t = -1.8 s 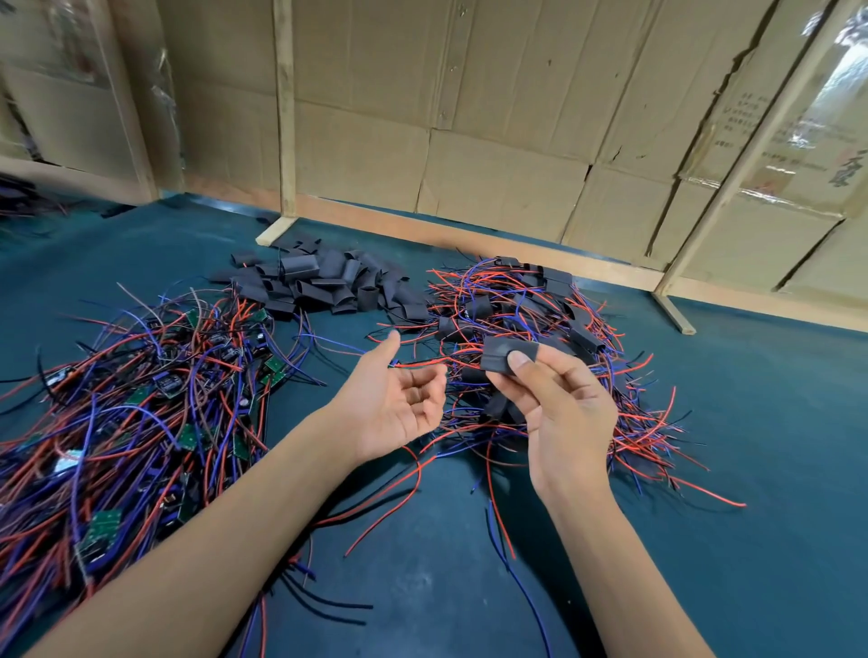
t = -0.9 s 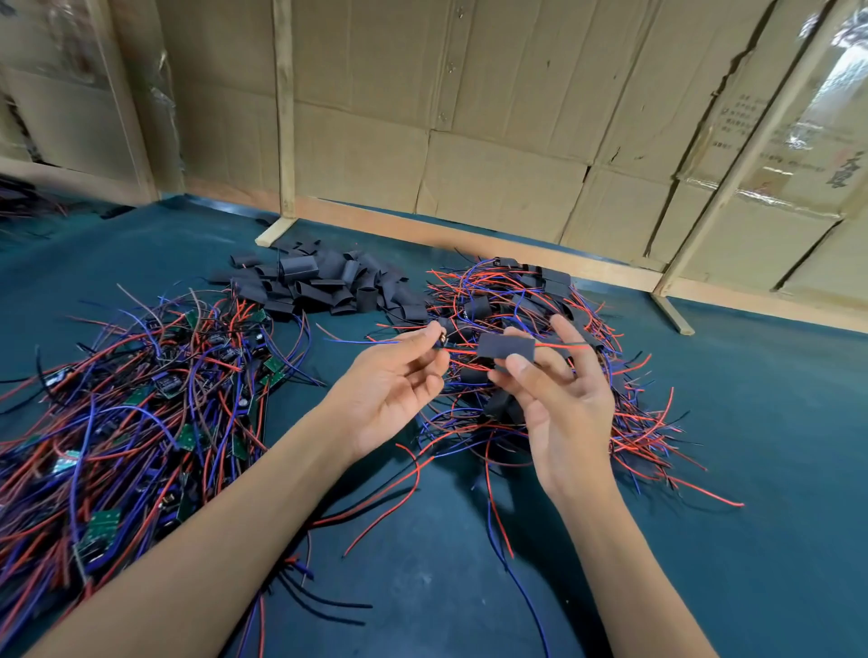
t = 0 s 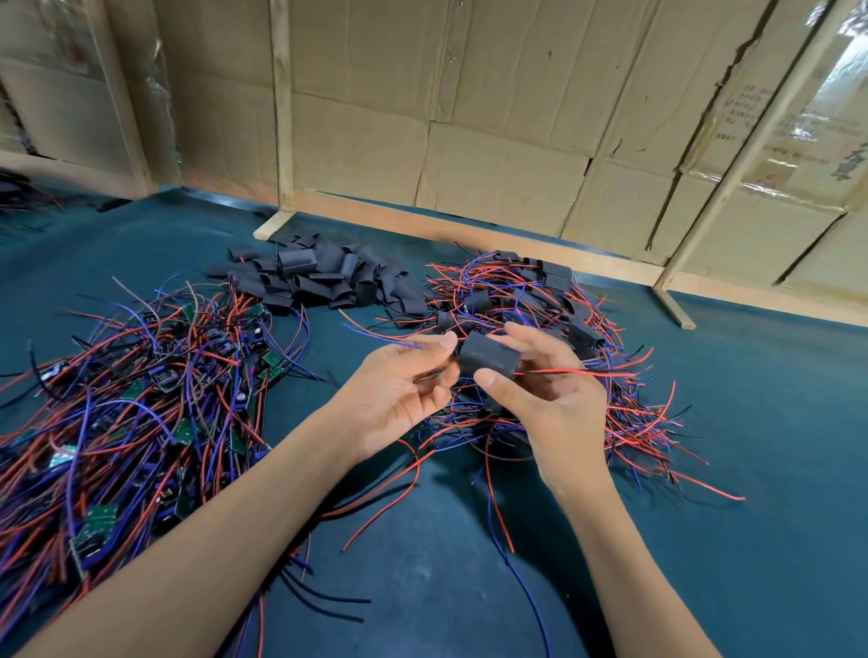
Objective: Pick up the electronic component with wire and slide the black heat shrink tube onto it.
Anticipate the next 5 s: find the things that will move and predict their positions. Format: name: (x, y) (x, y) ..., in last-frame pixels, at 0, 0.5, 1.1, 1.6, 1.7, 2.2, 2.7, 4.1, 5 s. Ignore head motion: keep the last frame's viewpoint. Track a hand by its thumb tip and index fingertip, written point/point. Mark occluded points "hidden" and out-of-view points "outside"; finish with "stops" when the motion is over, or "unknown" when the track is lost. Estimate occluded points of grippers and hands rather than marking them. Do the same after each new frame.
black heat shrink tube: (490, 357) (500, 365) (533, 374) (529, 362) (533, 357) (575, 334) hidden hidden hidden
small circuit board with red and blue wires: (464, 349) (483, 360) (525, 374) (525, 363) (531, 357) (575, 334) hidden hidden hidden
black heat shrink tube: hidden hidden hidden hidden hidden hidden (366, 261) (447, 409) (454, 398)
left hand: (458, 343)/(457, 347) (464, 356)/(470, 357) (494, 398)/(515, 365) (485, 385)/(510, 346) (450, 362)/(467, 332) (360, 304)/(358, 273) (381, 274)/(376, 278) (274, 353)/(253, 349) (352, 233)/(353, 229)
right hand: (482, 376)/(507, 328) (479, 370)/(489, 344) (529, 343)/(518, 348) (520, 361)/(523, 336) (525, 353)/(531, 321) (586, 344)/(593, 335) (586, 305)/(595, 303) (450, 422)/(450, 397) (456, 411)/(458, 387)

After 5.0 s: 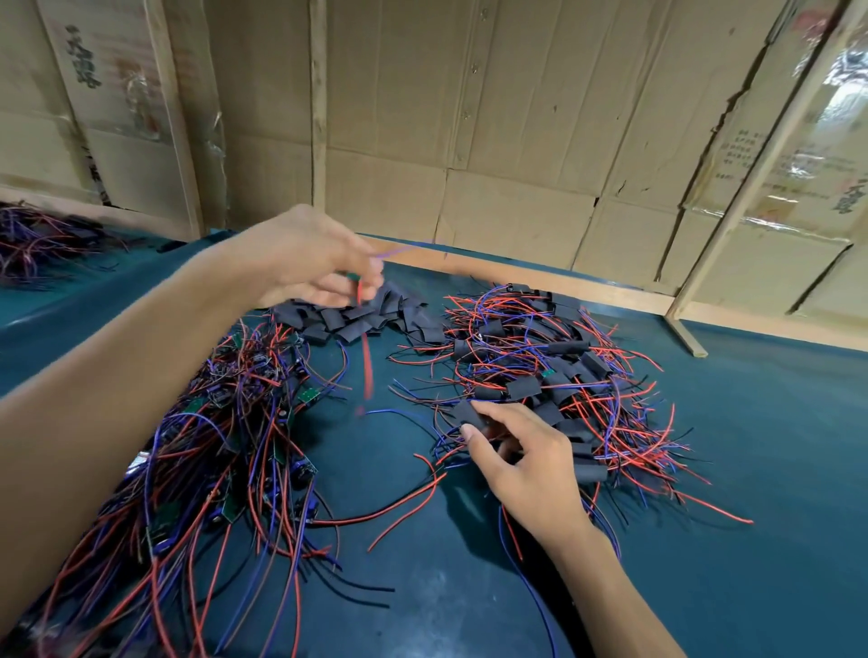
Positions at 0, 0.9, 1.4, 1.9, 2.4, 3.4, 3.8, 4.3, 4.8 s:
black heat shrink tube: (468, 417) (470, 419) (478, 413) (483, 410) (485, 402) (517, 396) (535, 389) (494, 400) (483, 403)
small circuit board with red and blue wires: (355, 277) (364, 344) (382, 343) (362, 347) (356, 352) (401, 380) (419, 371) (432, 355) (458, 376)
left hand: (380, 273)/(381, 269) (366, 310)/(389, 322) (464, 391)/(475, 382) (464, 373)/(464, 375) (456, 374)/(456, 373) (437, 348)/(463, 400) (433, 351)/(445, 381) (439, 343)/(433, 357) (458, 355)/(448, 376)
right hand: (469, 429)/(472, 406) (469, 431)/(472, 405) (479, 424)/(479, 401) (485, 419)/(487, 396) (486, 412)/(491, 387) (520, 400)/(518, 394) (538, 394)/(536, 387) (491, 413)/(497, 390) (481, 418)/(492, 389)

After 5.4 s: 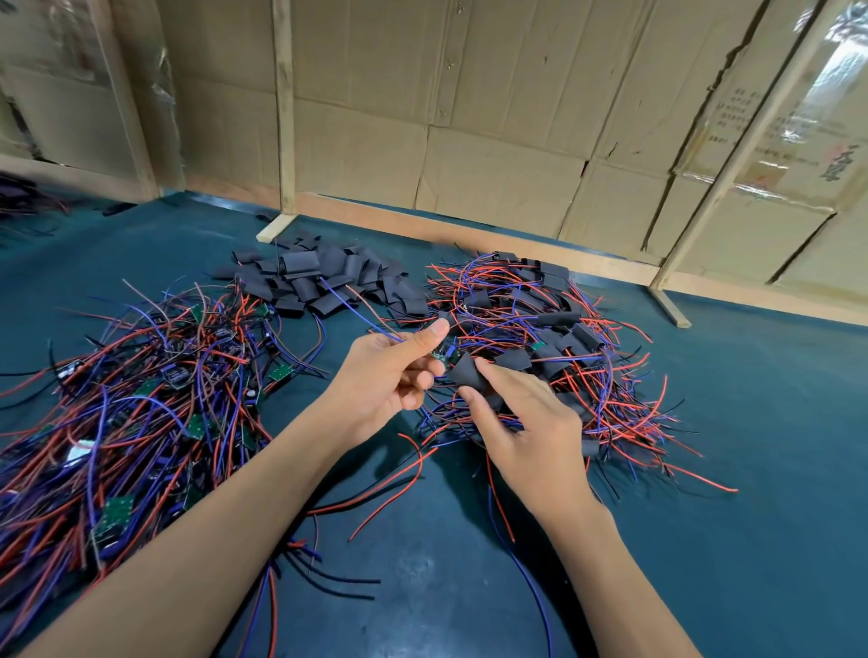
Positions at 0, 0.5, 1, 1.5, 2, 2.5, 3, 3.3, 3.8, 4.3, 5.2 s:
black heat shrink tube: (469, 373) (469, 372) (468, 371) (479, 375) (486, 388) hidden hidden hidden hidden hidden hidden
small circuit board with red and blue wires: (448, 351) (449, 354) (452, 359) (468, 369) (480, 385) hidden hidden hidden hidden hidden hidden
small circuit board with red and blue wires: hidden hidden hidden hidden hidden hidden (322, 285) (364, 180) (442, 441) (472, 464) (502, 484)
black heat shrink tube: hidden hidden hidden hidden hidden hidden (342, 312) (342, 312) (342, 312) (342, 312) (394, 317)
left hand: (450, 325)/(439, 353) (456, 326)/(433, 355) (460, 334)/(434, 358) (464, 361)/(462, 366) (474, 386)/(475, 370) (305, 382)/(269, 350) (333, 296)/(322, 293) (369, 190)/(372, 189) (435, 439)/(451, 434) (473, 458)/(468, 466) (382, 326)/(378, 332)
right hand: (472, 394)/(483, 361) (475, 392)/(484, 360) (472, 394)/(486, 358) (475, 396)/(487, 358) (479, 395)/(485, 361) (554, 383)/(564, 340) (553, 394)/(539, 342) (535, 378)/(528, 348) (471, 366)/(436, 362) (496, 366)/(459, 359) (489, 369)/(467, 373)

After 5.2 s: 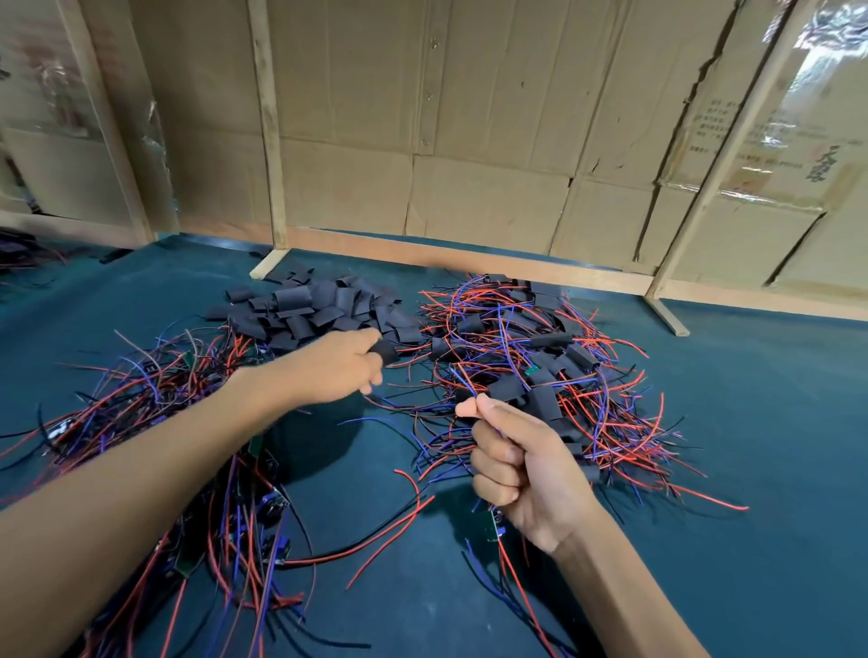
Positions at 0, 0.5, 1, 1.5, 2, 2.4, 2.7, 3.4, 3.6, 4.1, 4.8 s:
small circuit board with red and blue wires: (498, 522) (490, 541) (485, 549) (472, 529) (428, 461) (464, 414) (445, 423) (429, 444) (428, 444) (439, 342) (544, 344)
black heat shrink tube: (384, 351) (403, 406) (414, 431) (429, 440) (380, 381) (398, 392) (421, 425) (418, 444) (421, 445) (437, 342) (544, 344)
left hand: (373, 359)/(369, 366) (421, 417)/(417, 406) (420, 436)/(428, 424) (410, 441)/(418, 436) (385, 382)/(398, 378) (413, 401)/(403, 385) (416, 426)/(415, 417) (426, 428)/(397, 435) (421, 436)/(401, 440) (431, 347)/(425, 334) (380, 333)/(372, 296)
right hand: (479, 402)/(457, 407) (451, 430)/(434, 445) (438, 440)/(431, 461) (442, 456)/(440, 434) (417, 474)/(411, 464) (460, 417)/(454, 392) (448, 434)/(458, 417) (443, 452)/(437, 446) (444, 452)/(438, 445) (506, 412)/(500, 395) (482, 429)/(472, 415)

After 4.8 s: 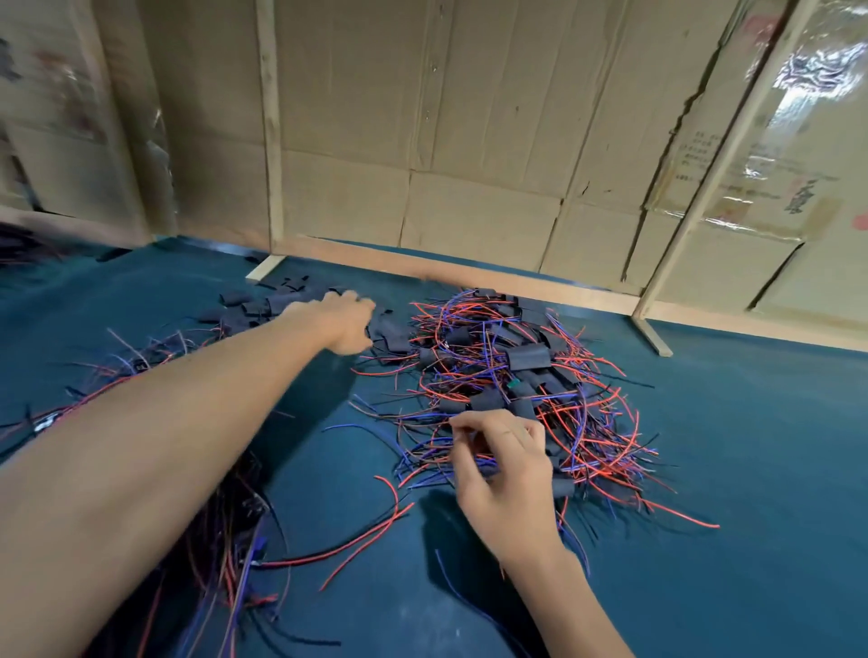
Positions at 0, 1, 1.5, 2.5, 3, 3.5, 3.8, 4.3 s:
black heat shrink tube: hidden (432, 420) (441, 435) (447, 431) (450, 426) (456, 415) (450, 416) (447, 418)
small circuit board with red and blue wires: hidden hidden hidden hidden (349, 262) (378, 355) (352, 346) (343, 343)
left hand: (370, 342)/(363, 305) (434, 420)/(431, 418) (353, 357)/(327, 359) (251, 365)/(255, 361) (352, 265)/(366, 275) (408, 360)/(429, 353) (363, 332)/(395, 320) (364, 340)/(395, 332)
right hand: (462, 438)/(452, 424) (418, 447)/(430, 400) (424, 456)/(430, 418) (435, 440)/(437, 410) (446, 429)/(441, 403) (451, 423)/(453, 393) (444, 427)/(449, 396) (433, 437)/(452, 404)

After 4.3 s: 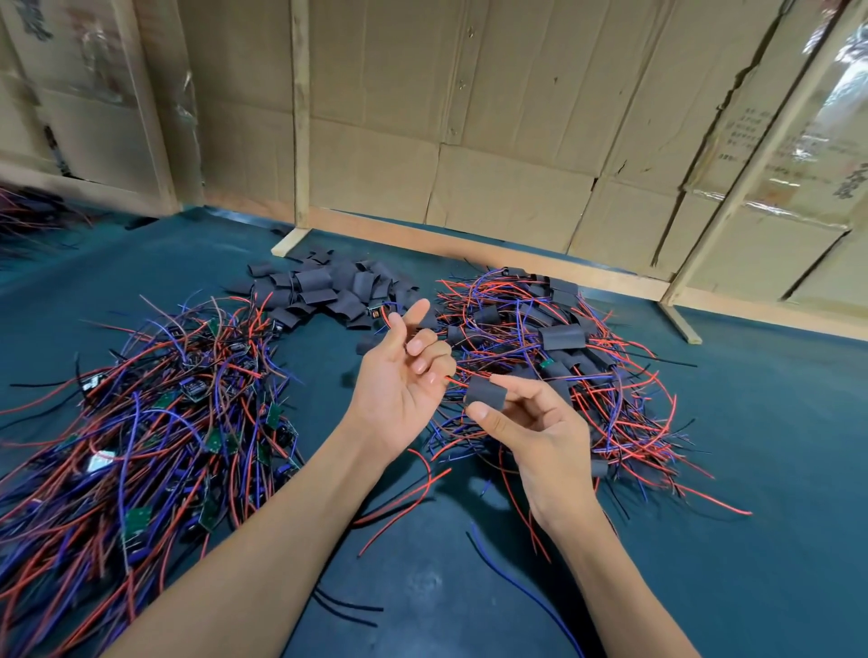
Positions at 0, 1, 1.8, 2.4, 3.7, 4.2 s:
black heat shrink tube: (486, 393) (522, 392) (520, 404) (517, 414) (504, 383) (508, 392)
small circuit board with red and blue wires: (380, 315) (426, 337) (457, 335) (472, 349) (489, 365) (494, 371)
left hand: (400, 313)/(432, 306) (426, 317)/(452, 330) (461, 336)/(472, 330) (470, 346)/(486, 332) (483, 365)/(499, 348) (487, 369)/(502, 355)
right hand: (471, 412)/(490, 380) (514, 400)/(524, 391) (500, 404)/(512, 378) (493, 407)/(497, 395) (502, 399)/(512, 369) (493, 404)/(511, 369)

